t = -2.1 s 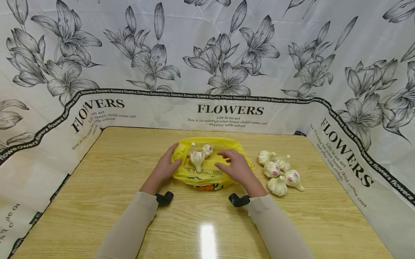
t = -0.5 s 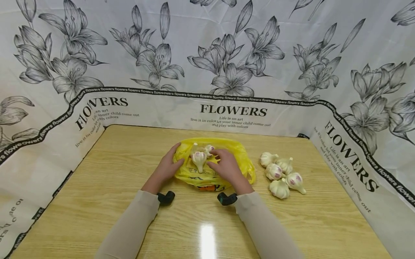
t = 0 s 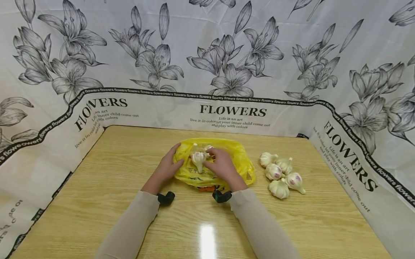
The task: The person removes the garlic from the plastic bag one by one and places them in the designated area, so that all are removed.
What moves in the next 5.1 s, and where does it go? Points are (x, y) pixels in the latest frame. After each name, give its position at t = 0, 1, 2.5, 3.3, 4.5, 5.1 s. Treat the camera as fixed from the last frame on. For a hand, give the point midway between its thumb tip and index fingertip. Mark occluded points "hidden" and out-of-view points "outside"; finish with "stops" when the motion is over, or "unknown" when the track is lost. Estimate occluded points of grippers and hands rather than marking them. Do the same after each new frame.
white garlic bulb with purple streaks: (198, 160) (196, 159) (205, 159) (212, 157) (239, 161) (255, 162)
right hand: (210, 156) (203, 158) (211, 160) (218, 158) (244, 162) (261, 163)

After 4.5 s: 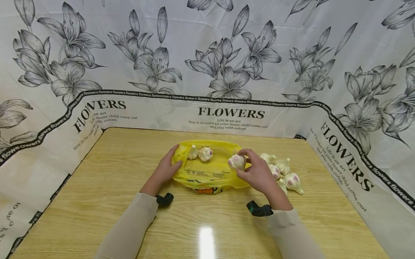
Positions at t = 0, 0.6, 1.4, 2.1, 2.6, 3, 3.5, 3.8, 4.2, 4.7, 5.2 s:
white garlic bulb with purple streaks: (237, 162) (253, 163) (278, 165) (292, 171) (294, 177) (297, 181) (300, 185) (301, 188) (299, 191) (297, 194) (295, 192)
right hand: (242, 163) (259, 163) (282, 164) (297, 171) (298, 176) (302, 179) (305, 184) (306, 187) (303, 189) (302, 193) (298, 189)

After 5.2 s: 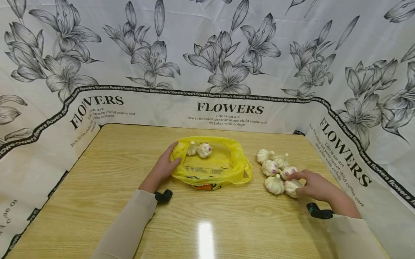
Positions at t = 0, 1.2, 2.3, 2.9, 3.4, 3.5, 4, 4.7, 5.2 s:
right hand: (296, 186) (299, 182) (275, 164) (260, 158) (246, 152) (244, 152) (234, 152) (226, 153) (221, 152)

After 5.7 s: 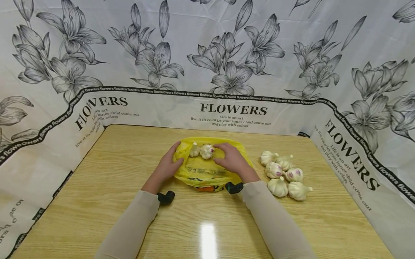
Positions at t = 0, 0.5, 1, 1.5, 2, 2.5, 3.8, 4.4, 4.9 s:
white garlic bulb with purple streaks: (207, 152) (207, 152) (206, 151) (205, 154) (203, 158) (201, 159) (209, 161) (218, 157) (228, 154)
right hand: (219, 152) (215, 152) (212, 150) (211, 154) (213, 156) (215, 161) (224, 156) (233, 152) (244, 148)

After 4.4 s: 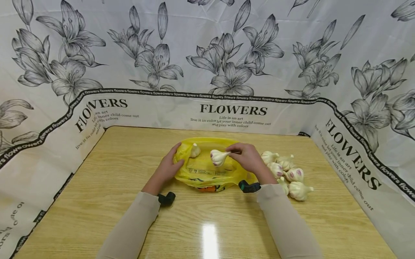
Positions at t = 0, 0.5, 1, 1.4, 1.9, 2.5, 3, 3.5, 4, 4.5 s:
white garlic bulb with purple streaks: (219, 158) (229, 154) (238, 151) (247, 150) (253, 148) (258, 152) (258, 159) (258, 163) stops
right hand: (233, 152) (244, 148) (253, 146) (261, 144) (269, 142) (271, 147) (271, 153) stops

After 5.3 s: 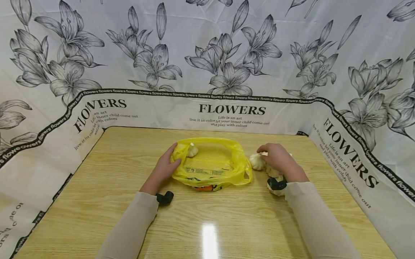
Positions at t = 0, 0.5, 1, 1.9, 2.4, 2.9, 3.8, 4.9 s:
right hand: (265, 154) (259, 155) (254, 155) (258, 154) (260, 154) (253, 152) (233, 150) (214, 147)

